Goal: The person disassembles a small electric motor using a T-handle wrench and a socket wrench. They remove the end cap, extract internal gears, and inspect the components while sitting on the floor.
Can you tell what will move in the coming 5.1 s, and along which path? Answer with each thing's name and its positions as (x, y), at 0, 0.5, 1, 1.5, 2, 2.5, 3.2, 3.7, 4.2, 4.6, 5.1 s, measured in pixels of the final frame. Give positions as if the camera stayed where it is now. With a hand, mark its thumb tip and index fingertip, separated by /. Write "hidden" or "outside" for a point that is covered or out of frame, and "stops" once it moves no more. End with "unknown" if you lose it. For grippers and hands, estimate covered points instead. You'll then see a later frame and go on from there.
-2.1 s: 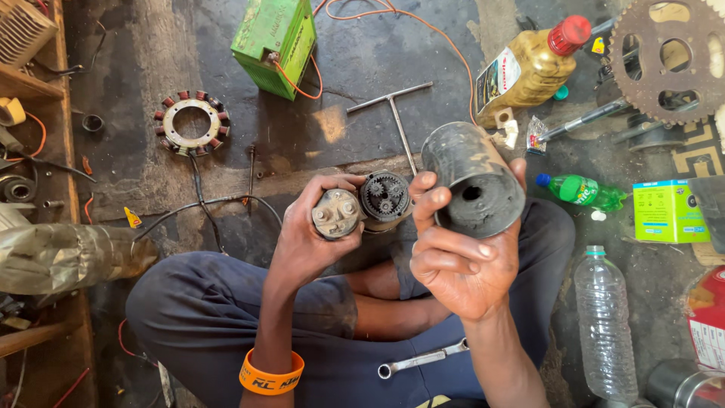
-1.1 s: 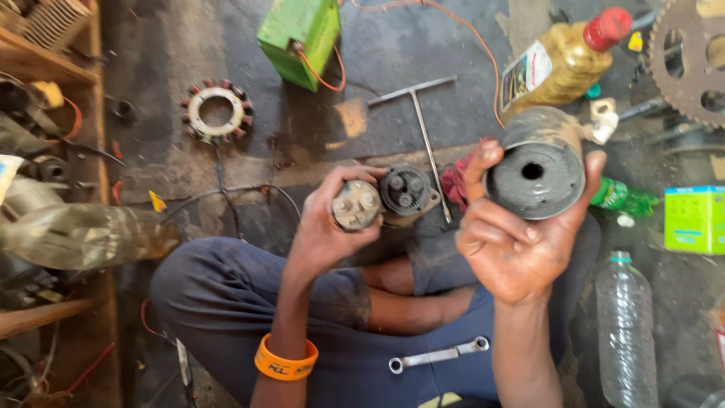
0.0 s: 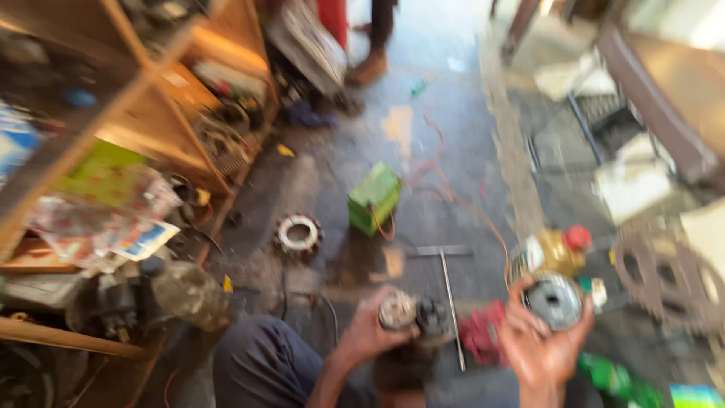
cylindrical motor casing with end cap: (553, 301) (532, 294) (517, 280) (476, 267) (482, 270) stops
starter motor gear housing with solenoid: (415, 314) (420, 320) (421, 318) (422, 317) (416, 315) (416, 320) (409, 323) (432, 317) (429, 325) (436, 323) (436, 324)
dark internal-tooth ring gear: (433, 315) (440, 316) (439, 314) (439, 313) (435, 310) (435, 315) (457, 303) (447, 306) (437, 308) stops
left hand: (417, 332)/(405, 301) (423, 338)/(409, 306) (425, 335)/(410, 307) (424, 334)/(409, 304) (421, 331)/(405, 303) (420, 333)/(405, 303) (442, 337)/(435, 273) (450, 316)/(463, 283) (439, 312)/(443, 290) stops
right hand: (593, 299)/(540, 273) (578, 302)/(520, 292) (508, 279)/(515, 280) (457, 279)/(487, 269) (477, 302)/(499, 289) (537, 317)/(539, 302) (459, 332)/(454, 322) (455, 330)/(452, 312) (455, 338)/(455, 297) (428, 346)/(450, 299) (437, 345)/(456, 298)

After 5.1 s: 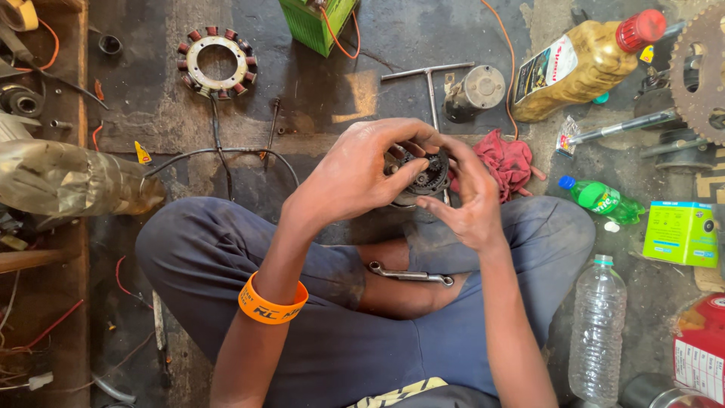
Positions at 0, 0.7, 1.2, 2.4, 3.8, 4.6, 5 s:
left hand: (424, 168)/(433, 142) (416, 150)/(419, 129) (410, 155)/(420, 135) (408, 155)/(420, 128) (383, 106)/(377, 96) (287, 32)/(280, 33) (401, 110)/(398, 96)
right hand: (415, 202)/(442, 138) (427, 201)/(434, 194) (433, 204)/(441, 201) (477, 156)/(463, 150) (391, 103)/(391, 122) (387, 74)/(382, 61) (476, 165)/(472, 134)

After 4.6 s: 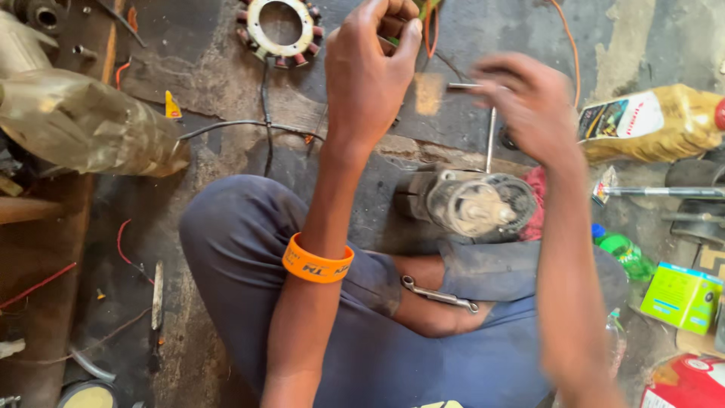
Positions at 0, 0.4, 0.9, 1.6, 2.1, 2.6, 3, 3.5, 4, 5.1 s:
starter motor gear housing with solenoid: (478, 205) (478, 205) (477, 200) (483, 197) (486, 198) (490, 199) (494, 199) (502, 198) stops
dark internal-tooth ring gear: (512, 204) (512, 204) (511, 196) (513, 194) (513, 195) (514, 196) (517, 194) (526, 193) (551, 184) (390, 122)
left hand: (421, 18)/(411, 17) (518, 137)/(511, 119) (496, 159)/(492, 150) (509, 154)/(496, 153) (515, 159)/(494, 157) (518, 166)/(497, 161) (523, 169)/(502, 162) (527, 168)/(517, 158) (534, 168)/(529, 154) (387, 116)/(389, 95)
right hand: (485, 85)/(481, 70) (552, 203)/(555, 170) (522, 222)/(531, 184) (489, 231)/(528, 190) (489, 230)/(528, 189) (489, 230)/(528, 189) (491, 229)/(533, 188) (502, 227)/(544, 188) (519, 218)/(586, 188) (535, 196)/(553, 171)

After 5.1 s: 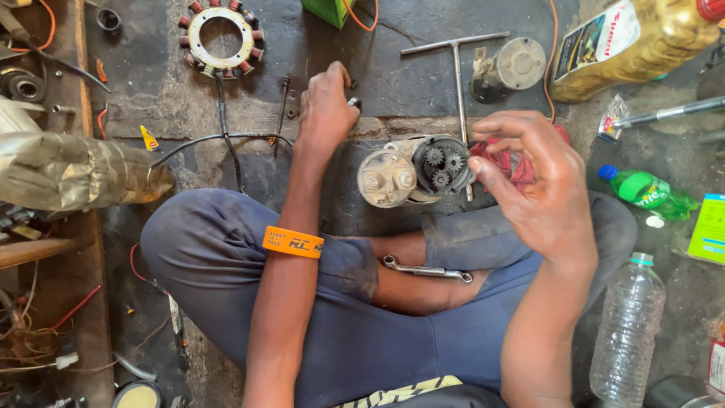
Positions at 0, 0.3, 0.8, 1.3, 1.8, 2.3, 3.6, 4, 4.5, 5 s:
starter motor gear housing with solenoid: (412, 172) (412, 176) (421, 177) (425, 181) (423, 183) (421, 176) (409, 177) (409, 177) (409, 177) (413, 167)
small planet gear: (454, 164) (454, 164) (463, 163) (493, 166) (478, 179) hidden hidden (378, 99) (371, 108) (371, 108)
small planet gear: (434, 156) (434, 156) (434, 156) (442, 161) (446, 149) hidden hidden hidden hidden hidden
left hand: (347, 103)/(342, 82) (352, 88)/(334, 70) (444, 148)/(461, 116) (439, 167)/(471, 140) (441, 156)/(471, 140) (446, 124)/(458, 78) (331, 104)/(322, 91) (334, 107)/(328, 98) (331, 76)/(316, 54) (351, 89)/(325, 63)
right hand: (475, 160)/(484, 128) (468, 166)/(476, 133) (462, 180)/(471, 146) (487, 184)/(503, 142) (457, 200)/(465, 170) (453, 202)/(457, 170) (449, 77)/(449, 50) (370, 110)/(362, 93) (496, 130)/(500, 90) (425, 204)/(432, 125)

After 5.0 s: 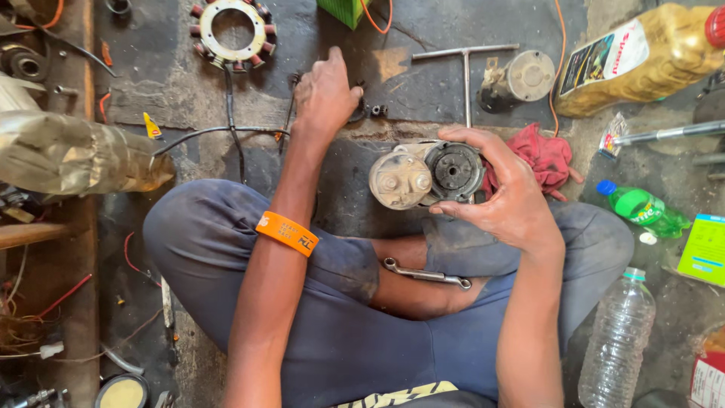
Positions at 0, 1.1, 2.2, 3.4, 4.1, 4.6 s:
starter motor gear housing with solenoid: (425, 176) (423, 177) (415, 159) (431, 135) (427, 125) (433, 139)
left hand: (359, 90)/(335, 62) (381, 75)/(359, 52) (399, 88)/(379, 91) (393, 39)/(406, 58) (380, 50)/(409, 59) (428, 59)/(421, 31)
right hand: (433, 213)/(446, 135) (432, 210)/(447, 137) (456, 146)/(461, 115) (448, 180)/(462, 118) (430, 173)/(461, 122) (522, 219)/(529, 188)

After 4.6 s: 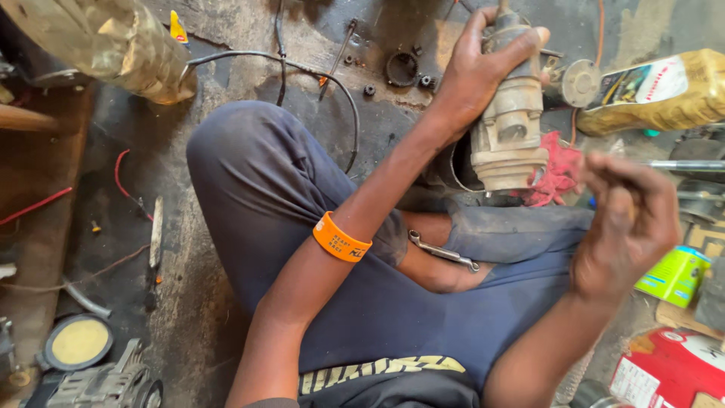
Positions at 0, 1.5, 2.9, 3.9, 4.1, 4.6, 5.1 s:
T-handle socket wrench: (552, 53) (698, 171) (533, 235) (502, 245) (511, 249) (519, 252) (517, 259)
left hand: (534, 38)/(515, 16) (517, 23)/(511, 21) (527, 37)/(520, 22) (539, 50)/(525, 26) (541, 49)/(526, 27) (540, 48)/(523, 28) (539, 43)/(521, 25)
right hand: (612, 183)/(605, 164) outside (556, 333)/(529, 305) (487, 338)/(478, 309) (491, 329)/(501, 300) (517, 380)/(477, 318) (643, 377)/(519, 341)

